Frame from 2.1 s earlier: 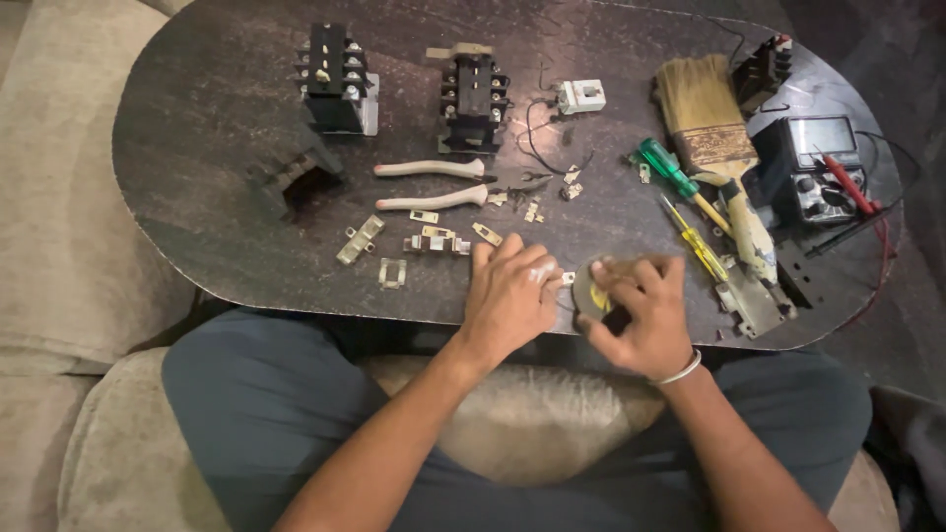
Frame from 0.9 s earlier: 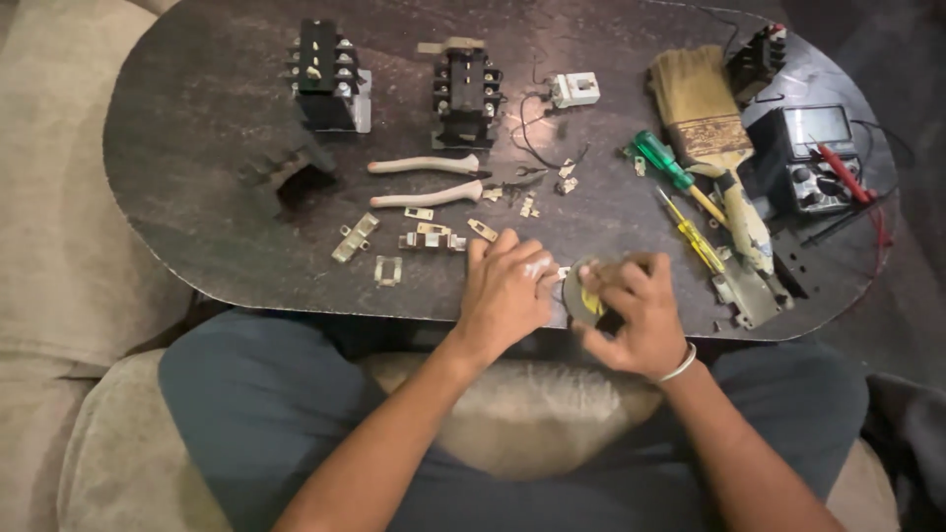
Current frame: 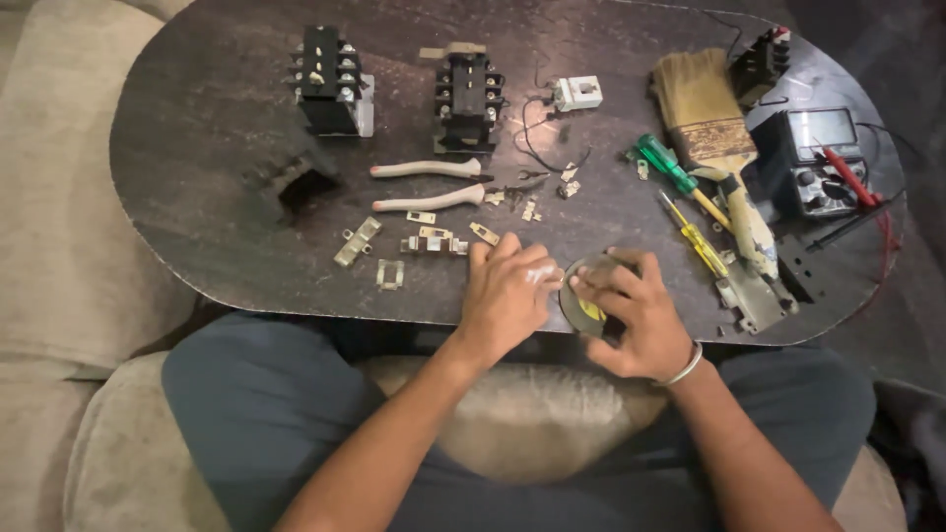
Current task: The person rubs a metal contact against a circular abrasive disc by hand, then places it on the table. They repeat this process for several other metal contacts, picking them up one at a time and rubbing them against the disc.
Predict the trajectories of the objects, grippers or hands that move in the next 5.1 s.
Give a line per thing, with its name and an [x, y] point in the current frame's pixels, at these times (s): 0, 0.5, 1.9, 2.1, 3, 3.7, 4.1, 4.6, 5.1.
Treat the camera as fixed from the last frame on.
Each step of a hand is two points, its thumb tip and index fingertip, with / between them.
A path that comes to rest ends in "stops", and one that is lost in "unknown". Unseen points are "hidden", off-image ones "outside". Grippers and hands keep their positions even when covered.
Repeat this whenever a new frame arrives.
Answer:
grey abrasive disc with yellow label: [593, 300] [622, 271] [607, 287] [605, 291] [613, 296] [608, 301] [599, 310] [601, 310] [617, 304]
right hand: [586, 332]/[579, 277] [598, 304]/[606, 257] [595, 335]/[590, 288] [593, 332]/[590, 284] [598, 340]/[596, 291] [594, 348]/[590, 301] [601, 356]/[586, 307] [603, 359]/[590, 313] [608, 349]/[606, 299]

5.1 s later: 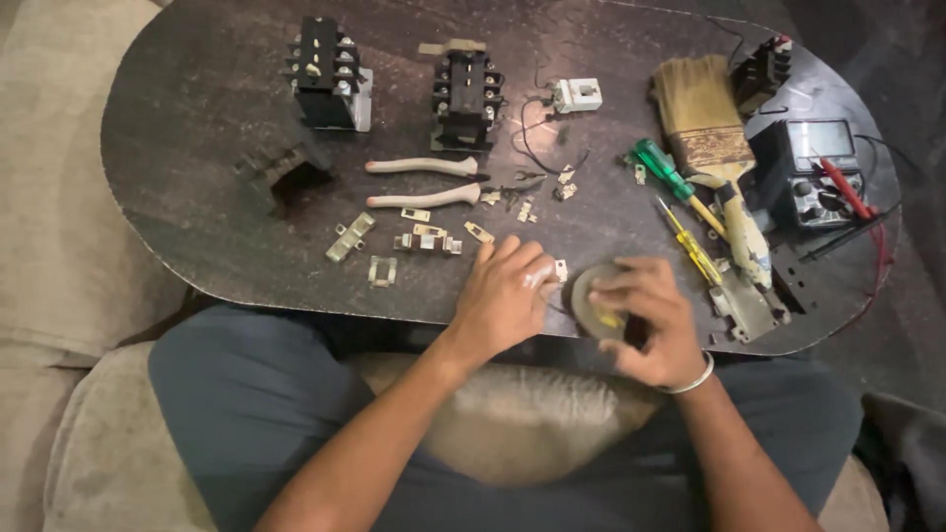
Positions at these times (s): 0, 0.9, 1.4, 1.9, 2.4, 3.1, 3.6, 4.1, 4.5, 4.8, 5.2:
grey abrasive disc with yellow label: [608, 303] [607, 278] [611, 283] [616, 281] [612, 276] [604, 271] [604, 267] [599, 277] [574, 286] [581, 283] [572, 294]
small flat metal contact: [560, 270] hidden hidden hidden hidden [452, 251] stops
small flat metal contact: [565, 191] [565, 191] [565, 191] hidden hidden [557, 269] [556, 270] [552, 262] stops
left hand: [550, 286]/[549, 280] [544, 279]/[540, 269] [506, 234]/[504, 219] [560, 191]/[558, 185] [591, 203]/[587, 195] [549, 280]/[551, 270] [557, 282]/[556, 258] [546, 261]/[552, 249] [544, 261]/[545, 256] [538, 267]/[540, 262] [540, 268]/[539, 264]
right hand: [601, 348]/[596, 299] [601, 304]/[607, 285] [610, 305]/[614, 295] [617, 305]/[618, 296] [612, 295]/[621, 279] [578, 293]/[627, 235] [578, 290]/[618, 241] [574, 307]/[609, 248] [557, 323]/[569, 264] [563, 322]/[571, 267] [563, 328]/[571, 272]

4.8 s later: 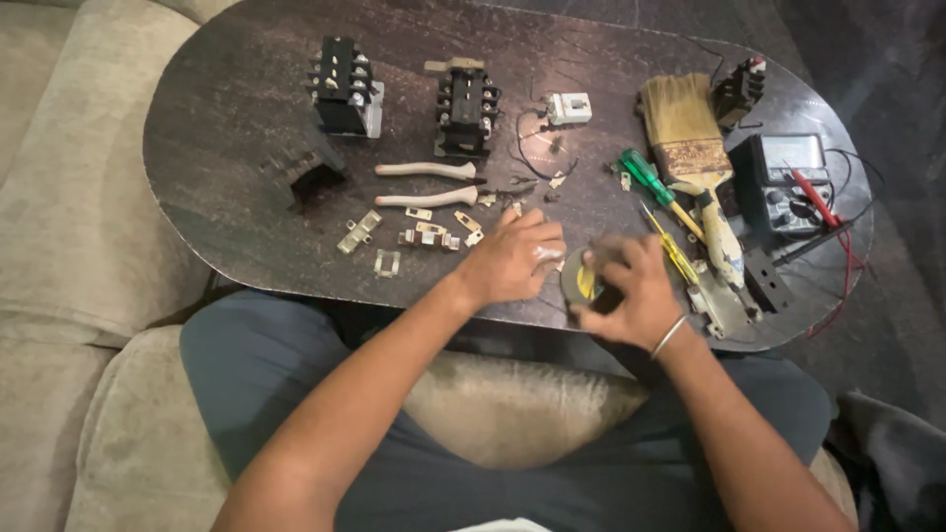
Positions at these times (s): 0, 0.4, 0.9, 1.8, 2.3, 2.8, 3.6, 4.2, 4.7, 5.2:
grey abrasive disc with yellow label: [591, 281] [583, 291] [582, 293] [599, 283] [593, 281] [593, 293] [588, 294] [615, 280] [604, 283] [605, 287]
small flat metal contact: [560, 265] [563, 261] [566, 256] [566, 253] [580, 256] [595, 259] stops
left hand: [552, 267]/[553, 262] [554, 267]/[553, 264] [556, 267]/[555, 262] [560, 257]/[557, 246] [576, 275]/[573, 264] [577, 327]/[577, 297] [586, 328]/[586, 296] [574, 330]/[589, 297] stops
right hand: [575, 318]/[582, 266] [575, 324]/[583, 271] [569, 331]/[574, 278] [583, 312]/[594, 270] [595, 283]/[597, 272] [616, 279]/[614, 268] [595, 278]/[604, 272] [598, 271]/[598, 261] [601, 270]/[609, 269] [625, 259]/[629, 248]

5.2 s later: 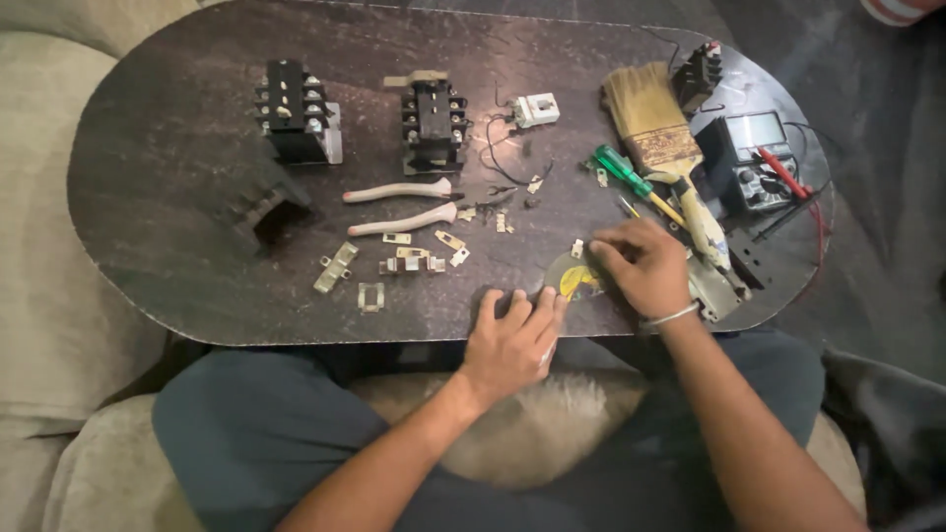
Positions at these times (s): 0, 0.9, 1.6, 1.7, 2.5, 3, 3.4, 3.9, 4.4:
right hand: [593, 251]/[595, 239] [588, 264]/[589, 252] [606, 253]/[617, 243] [600, 261]/[608, 253] [581, 270]/[575, 261] [569, 277]/[566, 268] [569, 281]/[561, 275] [574, 281]/[569, 269] [586, 286]/[575, 272]

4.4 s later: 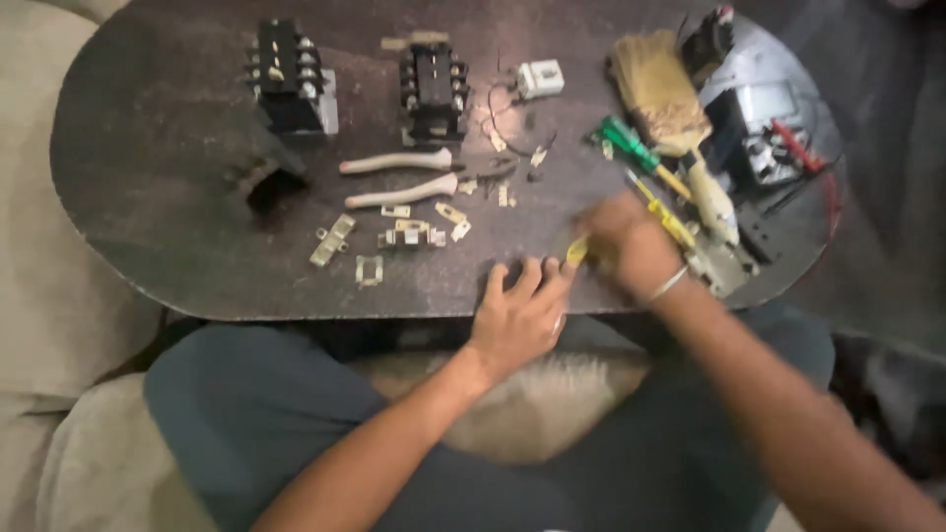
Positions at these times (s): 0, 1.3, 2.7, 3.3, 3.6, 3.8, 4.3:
grey abrasive disc with yellow label: [587, 251] [596, 253] [581, 244] [591, 243] [592, 246] [590, 257] [601, 266]

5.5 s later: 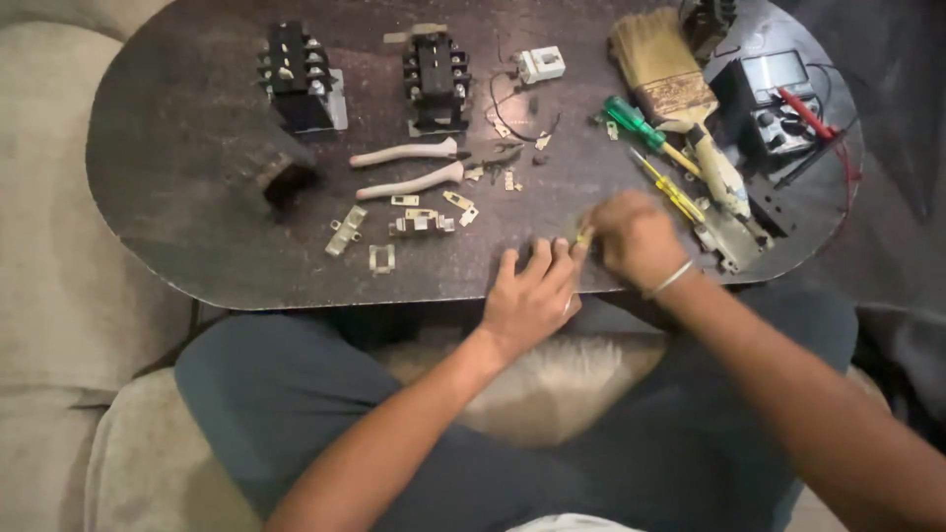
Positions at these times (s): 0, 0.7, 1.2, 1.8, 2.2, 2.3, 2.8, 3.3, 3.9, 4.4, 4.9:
grey abrasive disc with yellow label: [594, 238] [585, 232] [577, 217] [588, 217] [585, 220] [588, 220] [593, 224] [608, 227] [622, 238] [604, 233] [605, 238]
small flat metal contact: hidden hidden hidden [582, 194] [580, 201] [580, 203] [587, 207] [583, 203] [578, 210] [577, 214] [576, 217]
left hand: [572, 285]/[578, 237] [564, 279]/[564, 233] [560, 272]/[559, 226] [561, 279]/[563, 228] [559, 280]/[566, 227] [560, 280]/[567, 228] [578, 277]/[575, 226] [578, 211]/[577, 200] [575, 218]/[578, 203] [573, 221]/[576, 213] [568, 220]/[573, 214]
right hand: [607, 224]/[594, 216] [579, 224]/[570, 209] [580, 216]/[575, 206] [611, 185]/[609, 170] [593, 206]/[593, 194] [595, 210]/[597, 195] [601, 237]/[621, 196] [621, 235]/[625, 200] [599, 262]/[633, 195] [590, 275]/[598, 211] [591, 281]/[596, 227]

